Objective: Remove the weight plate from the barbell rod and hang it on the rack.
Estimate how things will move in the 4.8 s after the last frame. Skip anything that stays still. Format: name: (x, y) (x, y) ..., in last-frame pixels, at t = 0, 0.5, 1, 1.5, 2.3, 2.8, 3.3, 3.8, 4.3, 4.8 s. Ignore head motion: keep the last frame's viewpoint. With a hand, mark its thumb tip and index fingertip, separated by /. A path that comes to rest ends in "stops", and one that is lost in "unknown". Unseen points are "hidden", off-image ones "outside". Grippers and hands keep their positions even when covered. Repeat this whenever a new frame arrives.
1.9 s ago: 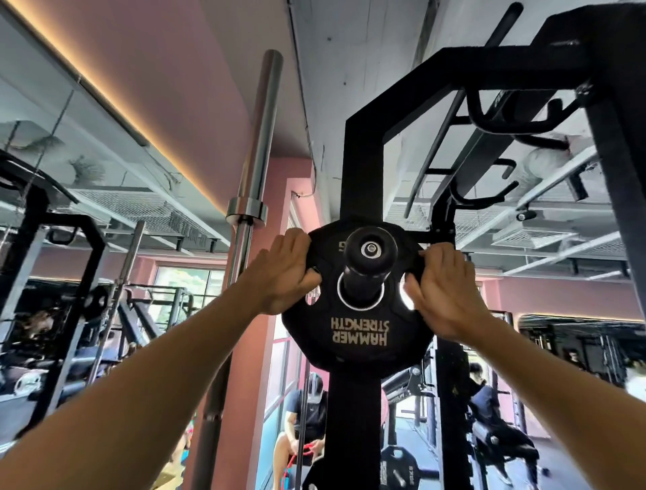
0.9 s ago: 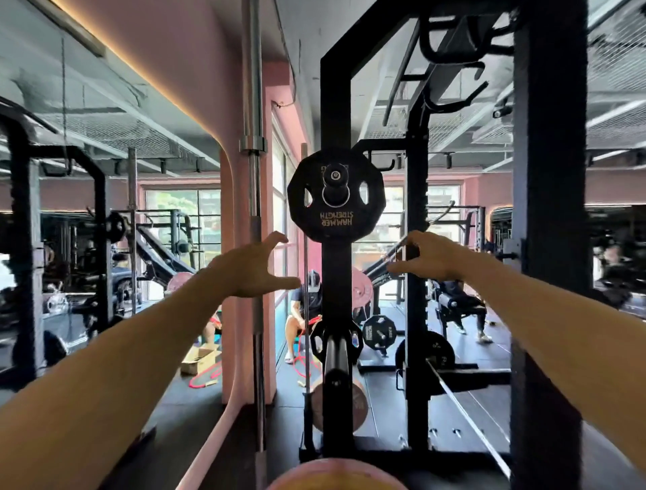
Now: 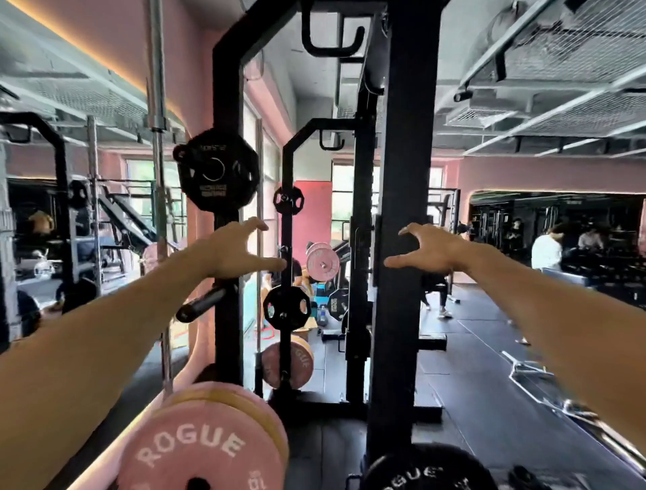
black Rogue 5 kg weight plate: (429, 477) (429, 477) (429, 477) (429, 477) outside outside outside outside outside outside
left hand: (294, 267)/(271, 231) (422, 292)/(363, 238) (518, 352)/(429, 281) (466, 360)/(422, 323) outside/(382, 464) outside/(372, 480) outside outside outside outside
right hand: (388, 262)/(403, 233) (526, 287)/(522, 250) outside/(621, 279) (542, 357)/(535, 322) outside/(487, 462) outside/(479, 478) outside outside outside outside

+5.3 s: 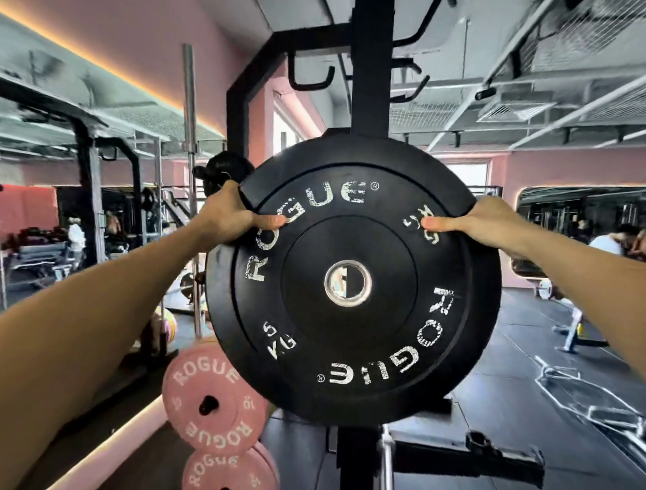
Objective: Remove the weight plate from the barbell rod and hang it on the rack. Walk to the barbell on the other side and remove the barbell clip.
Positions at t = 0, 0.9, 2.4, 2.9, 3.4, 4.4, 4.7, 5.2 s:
black Rogue 5 kg weight plate: (349, 281) (116, 256) (177, 270) (198, 262) (214, 258) stops
left hand: (288, 224)/(276, 206) (114, 214)/(115, 208) (172, 250)/(172, 245) (191, 248)/(184, 239) (205, 246)/(198, 237) (202, 270)/(193, 249) (190, 315)/(187, 310) (144, 472)/(160, 468)
right hand: (421, 222)/(433, 221) (193, 213)/(237, 218) (219, 250)/(234, 251) (235, 250)/(251, 246) (245, 247)/(264, 243) (255, 265)/(277, 252) (235, 312)/(260, 312) outside

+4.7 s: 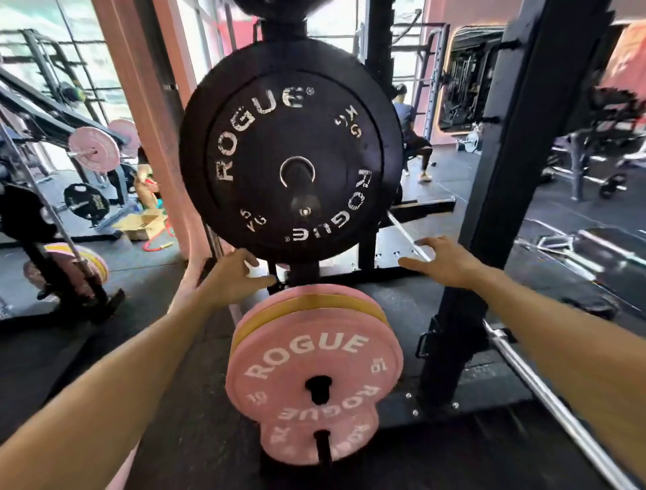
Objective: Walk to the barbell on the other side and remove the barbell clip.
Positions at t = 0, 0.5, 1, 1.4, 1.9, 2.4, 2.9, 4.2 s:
left hand: (282, 289)/(258, 277) outside outside outside outside outside outside outside
right hand: (397, 265)/(416, 249) outside outside unknown

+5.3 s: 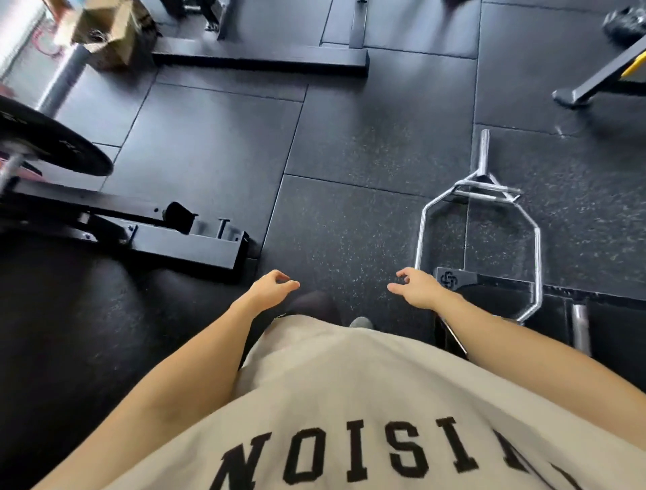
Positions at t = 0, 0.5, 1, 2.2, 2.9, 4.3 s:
left hand: (299, 282)/(289, 282) (285, 154)/(278, 163) (267, 66)/(261, 77) outside outside outside
right hand: (388, 284)/(397, 274) (365, 136)/(375, 137) (331, 42)/(338, 47) outside outside outside

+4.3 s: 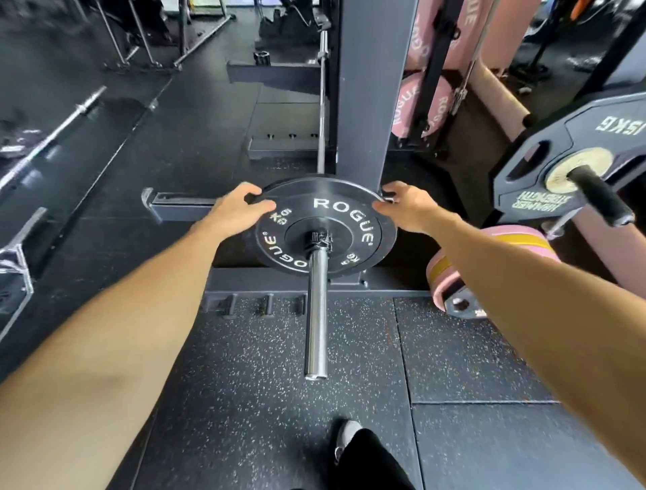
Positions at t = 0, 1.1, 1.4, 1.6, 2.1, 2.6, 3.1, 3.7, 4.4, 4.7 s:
black barbell clip: (319, 240) (319, 240) (320, 242) (320, 242) (321, 241) (317, 243) (321, 246) (321, 252) (320, 330) (318, 371)
left hand: (277, 198)/(264, 190) (297, 245)/(298, 252) (307, 241)/(307, 249) (306, 240)/(307, 249) (310, 233)/(304, 231) (308, 234)/(306, 236) (317, 234)/(307, 237) (314, 240)/(305, 248) (312, 318)/(306, 315) (313, 351)/(304, 349)
right hand: (370, 202)/(382, 187) (332, 245)/(334, 254) (331, 244)/(332, 256) (332, 248)/(331, 265) (340, 227)/(345, 242) (319, 232)/(330, 251) (334, 236)/(329, 251) (340, 246)/(336, 260) (338, 317)/(336, 333) (343, 350)/(336, 369)

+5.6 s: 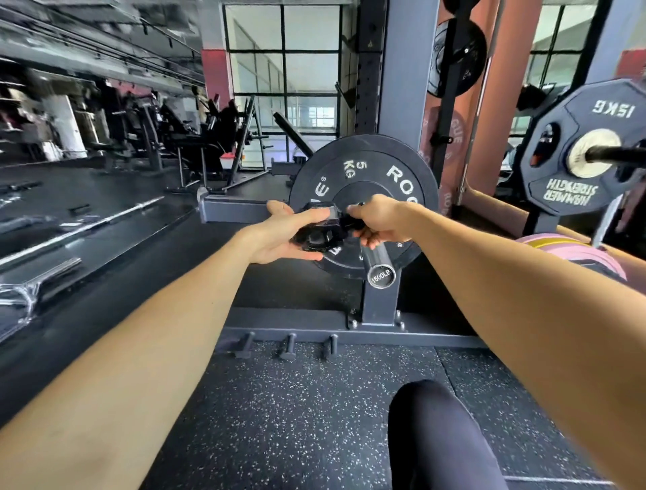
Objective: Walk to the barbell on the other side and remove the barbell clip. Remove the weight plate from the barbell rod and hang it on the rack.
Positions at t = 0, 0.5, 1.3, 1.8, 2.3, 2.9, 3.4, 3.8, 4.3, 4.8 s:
black Rogue 5 kg weight plate: (363, 205) (363, 205) (363, 205) (363, 205) (363, 205) (363, 205) (363, 205) (362, 213) (361, 217) (364, 226)
black barbell clip: (325, 232) (259, 177) (252, 191) stops
left hand: (328, 213)/(301, 205) (263, 179)/(248, 164) (254, 193)/(245, 182) (256, 199)/(244, 188) (245, 203)/(226, 181) (264, 211)/(250, 192) (343, 204)/(322, 182) (343, 194)/(302, 168) (330, 192)/(299, 183) (330, 202)/(294, 188)
right hand: (348, 208)/(352, 226) (281, 162)/(287, 167) (271, 187)/(271, 190) (270, 193)/(272, 193) (259, 182)/(267, 183) (277, 205)/(289, 192) (377, 206)/(393, 190) (403, 194)/(437, 172) (397, 190)/(424, 180) (406, 198)/(434, 188)

